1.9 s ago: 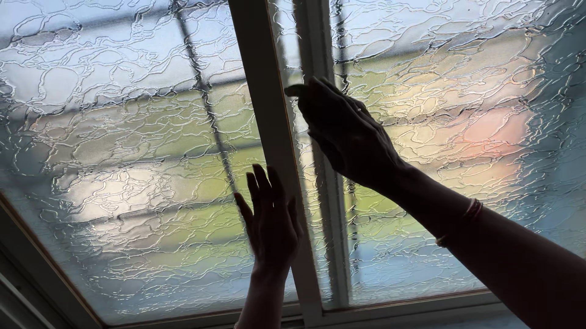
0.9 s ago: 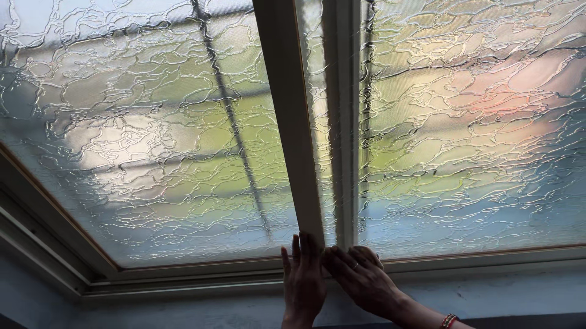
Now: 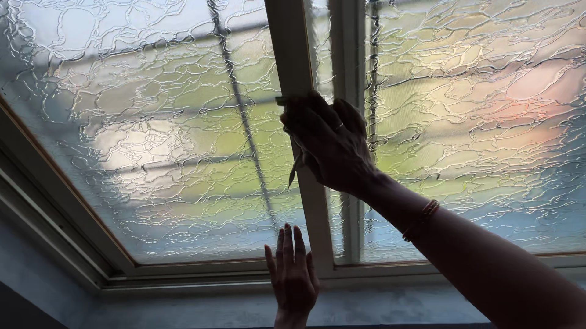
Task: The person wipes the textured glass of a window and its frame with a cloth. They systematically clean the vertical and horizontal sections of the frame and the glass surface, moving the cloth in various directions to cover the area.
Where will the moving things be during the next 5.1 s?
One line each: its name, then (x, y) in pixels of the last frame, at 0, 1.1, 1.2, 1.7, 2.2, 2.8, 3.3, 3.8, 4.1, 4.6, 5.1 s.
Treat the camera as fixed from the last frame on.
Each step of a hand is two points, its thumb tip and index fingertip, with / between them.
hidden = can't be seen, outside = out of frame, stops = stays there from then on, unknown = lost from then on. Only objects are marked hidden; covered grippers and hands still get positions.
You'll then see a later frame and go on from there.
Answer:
small crumpled cleaning cloth: (319, 123) (381, 243) (386, 252) (514, 252) (500, 263) (535, 274) (564, 257) outside outside outside outside
left hand: (309, 253)/(295, 229) (337, 287)/(340, 255) (346, 286)/(350, 255) (386, 293)/(372, 255) (456, 298)/(444, 251) (445, 298)/(436, 253) (452, 294)/(452, 263) (490, 238)/(471, 191) (501, 210)/(485, 161) (585, 116)/(571, 45) outside
right hand: (301, 142)/(286, 119) (368, 264)/(349, 247) (371, 271)/(353, 257) (502, 266)/(476, 245) (495, 277)/(479, 248) (522, 284)/(521, 257) (526, 261)/(557, 243) outside (561, 227)/outside outside outside

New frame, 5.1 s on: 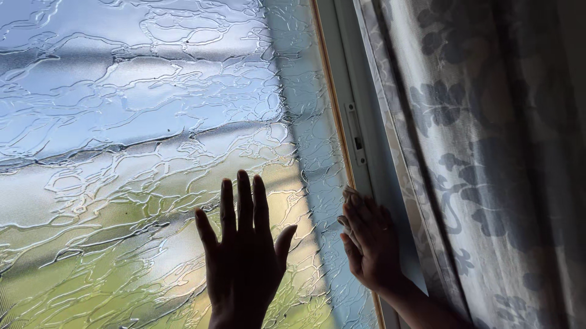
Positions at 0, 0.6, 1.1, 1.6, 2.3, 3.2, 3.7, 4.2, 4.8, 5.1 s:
small crumpled cleaning cloth: (360, 212) (357, 175) (346, 114) (282, 73) (177, 59) (232, 39) (80, 56) (240, 54) (230, 52) outside
left hand: (295, 226)/(255, 178) (300, 235)/(260, 184) (280, 181)/(234, 128) (266, 164)/(245, 112) (162, 126)/(110, 59) (82, 152)/(63, 71) (6, 135)/outside outside outside outside
right hand: (344, 234)/(347, 203) (342, 196)/(347, 165) (331, 131)/(341, 97) (267, 90)/(256, 59) (161, 85)/(140, 46) (213, 69)/(196, 27) (59, 94)/(26, 33) (198, 56)/(220, 13) (200, 52)/(205, 5) (60, 21)/outside

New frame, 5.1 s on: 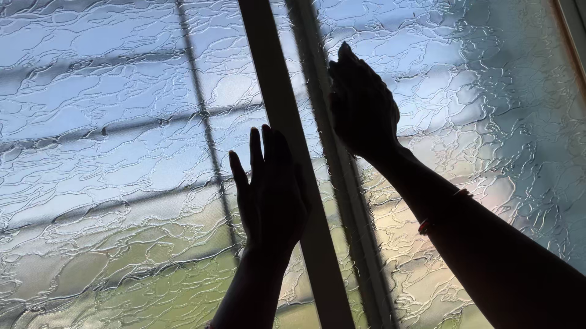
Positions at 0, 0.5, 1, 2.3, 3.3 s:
small crumpled cleaning cloth: (353, 80) (319, 145) (292, 120) (335, 137) (376, 135)
left hand: (295, 167)/(276, 133) (307, 188)/(292, 152) (260, 205)/(241, 169) (298, 181)/(293, 143) (301, 184)/(265, 149)
right hand: (339, 96)/(336, 68) (297, 152)/(288, 117) (265, 136)/(251, 114) (313, 156)/(299, 123) (348, 170)/(337, 138)

